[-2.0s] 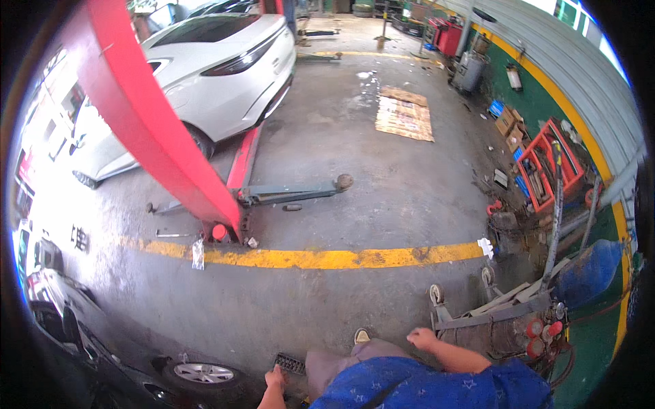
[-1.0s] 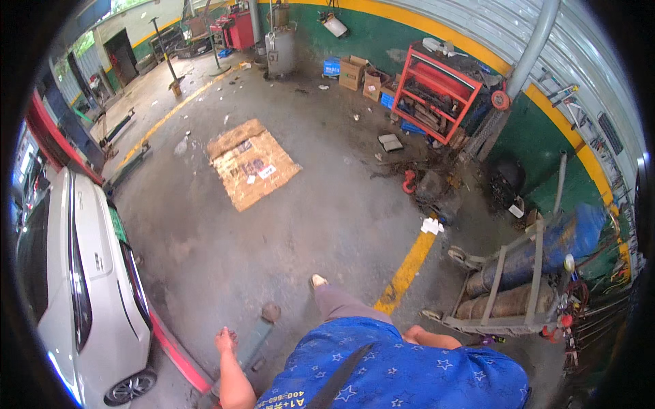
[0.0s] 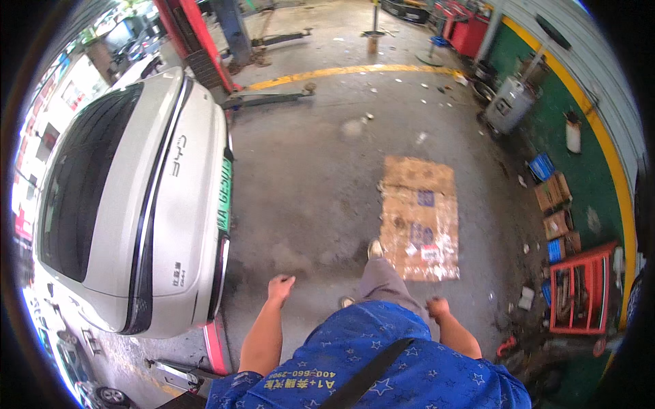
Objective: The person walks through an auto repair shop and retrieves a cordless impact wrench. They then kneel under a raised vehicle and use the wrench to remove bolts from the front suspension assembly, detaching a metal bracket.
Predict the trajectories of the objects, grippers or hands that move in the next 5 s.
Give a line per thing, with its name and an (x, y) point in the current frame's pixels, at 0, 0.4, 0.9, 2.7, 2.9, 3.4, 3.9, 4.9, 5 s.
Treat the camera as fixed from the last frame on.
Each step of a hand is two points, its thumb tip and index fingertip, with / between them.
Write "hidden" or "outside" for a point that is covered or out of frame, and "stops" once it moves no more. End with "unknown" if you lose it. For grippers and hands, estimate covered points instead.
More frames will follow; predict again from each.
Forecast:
left hand: (293, 277)/(292, 282) (268, 253)/(271, 260) (249, 194)/(252, 201) (204, 86)/(203, 89) (210, 81)/(208, 87) (235, 56)/(232, 60) (236, 53)/(234, 57) (203, 88)/(202, 90) (209, 81)/(208, 83)
right hand: (425, 302)/(427, 300) (394, 215)/(401, 217) (291, 95)/(295, 96) (275, 79)/(278, 83) (270, 83)/(272, 87) (278, 75)/(279, 80) (274, 86)/(275, 91) (272, 80)/(275, 85) (274, 79)/(278, 84)

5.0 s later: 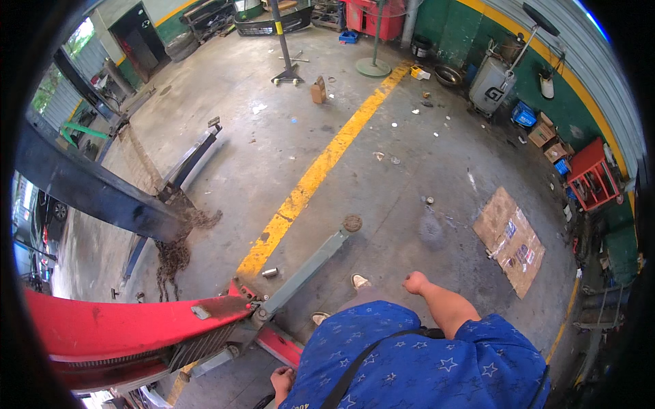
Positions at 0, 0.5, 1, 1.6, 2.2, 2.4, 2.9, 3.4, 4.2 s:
left hand: (290, 368)/(290, 369) (294, 357)/(295, 365) (312, 354)/(312, 353) (308, 370)/(310, 374) (317, 288)/(317, 291) (342, 256)/(341, 260) (416, 201)/(411, 201) (498, 169)/(495, 170) (525, 151)/(522, 151)
right hand: (402, 284)/(406, 282) (391, 281)/(395, 281) (375, 244)/(377, 246) (387, 286)/(391, 287) (443, 304)/(442, 305) (451, 305)/(449, 309) (479, 292)/(476, 298) (478, 286)/(475, 288) (552, 224)/(549, 227)

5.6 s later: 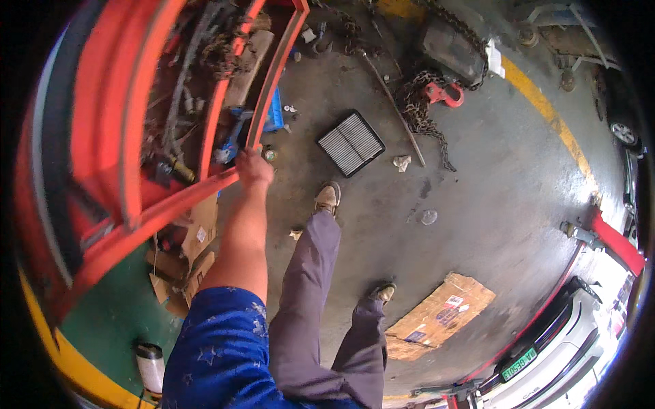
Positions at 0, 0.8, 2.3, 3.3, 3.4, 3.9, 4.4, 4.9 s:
blue cordless impact wrench: (231, 143) (273, 173) outside outside outside outside outside outside
left hand: (262, 160)/(249, 152) (274, 171)/(268, 159) outside outside outside outside outside outside
right hand: (405, 399)/(402, 400) outside outside outside outside outside outside outside

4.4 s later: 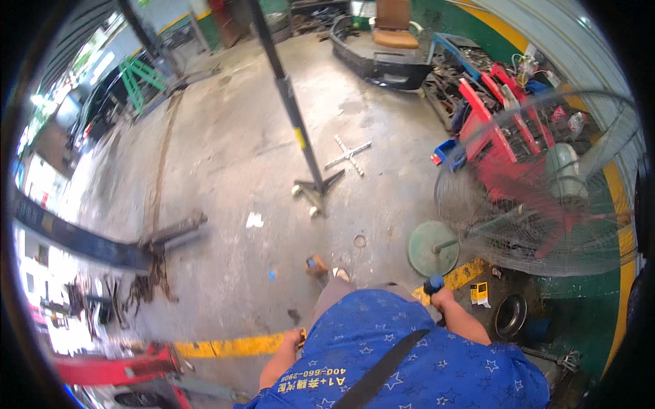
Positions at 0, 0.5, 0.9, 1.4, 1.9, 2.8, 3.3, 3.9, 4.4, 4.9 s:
blue cordless impact wrench: (434, 285) (394, 300) (381, 242) (480, 134) (495, 124) hidden hidden (492, 131) (502, 117) (447, 73)
black battery pack: hidden (558, 129) (558, 129) (558, 129) (558, 129) (558, 126) (553, 115) (486, 72) (490, 72) (467, 83)
left hand: (300, 331)/(300, 334) (373, 133)/(369, 134) (346, 113)/(344, 114) (391, 91)/(389, 94) (486, 87)/(488, 87) (550, 146)/(548, 130) (540, 123)/(538, 129) (482, 66)/(483, 69) (485, 62)/(497, 78) (462, 75)/(482, 98)
right hand: (433, 298)/(437, 293) (386, 311)/(390, 313) (372, 245)/(375, 251) (476, 136)/(486, 140) (496, 130)/(499, 128) (554, 125)/(566, 137) (557, 117)/(553, 120) (492, 135)/(499, 135) (494, 116)/(501, 123) (449, 69)/(456, 86)

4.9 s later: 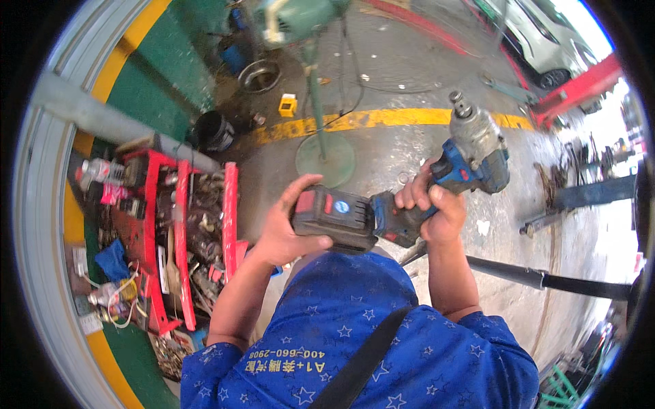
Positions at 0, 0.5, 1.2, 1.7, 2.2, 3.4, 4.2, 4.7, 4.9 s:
blue cordless impact wrench: (457, 164) (490, 189) (555, 190) (545, 185) (555, 94) (520, 21) outside outside outside
black battery pack: (334, 218) (406, 199) (508, 195) (522, 181) (531, 85) (508, 28) outside outside outside
left hand: (330, 246)/(316, 178) (399, 219)/(415, 169) (496, 196)/(514, 188) (469, 141)/(461, 130) (488, 78)/(484, 76) (507, 28)/(502, 27) outside outside outside
right hand: (436, 190)/(423, 162) (460, 196)/(459, 181) (541, 188)/(548, 176) (533, 179)/(538, 177) (547, 90)/(549, 89) (518, 22)/(515, 18) outside outside outside

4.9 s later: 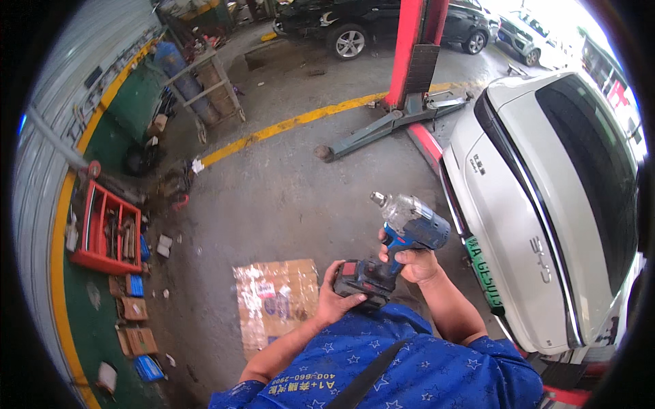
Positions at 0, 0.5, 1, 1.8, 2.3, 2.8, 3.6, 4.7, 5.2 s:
blue cordless impact wrench: (409, 227) (325, 75) (277, 53) (295, 20) (300, 21) (300, 42) (297, 52) (289, 41) (291, 40)
black battery pack: (362, 283) (296, 111) (289, 57) (286, 25) (291, 24) (289, 37) (287, 54) (286, 43) (287, 43)
metal socket bit: hidden hidden hidden hidden hidden hidden hidden (319, 57) (301, 35)
left hand: (365, 295)/(343, 259) (299, 128)/(289, 117) (270, 53)/(274, 53) (258, 61)/(252, 66) (252, 40)/(249, 43) (297, 46)/(300, 45) (294, 53)/(296, 54) (288, 42)/(290, 42) (289, 42)/(292, 42)
right hand: (396, 255)/(390, 221) (314, 86)/(312, 77) (274, 59)/(275, 52) (289, 23)/(291, 21) (294, 24)/(297, 22) (293, 42)/(303, 41) (318, 71)/(322, 70) (317, 57)/(318, 59) (301, 34)/(302, 35)

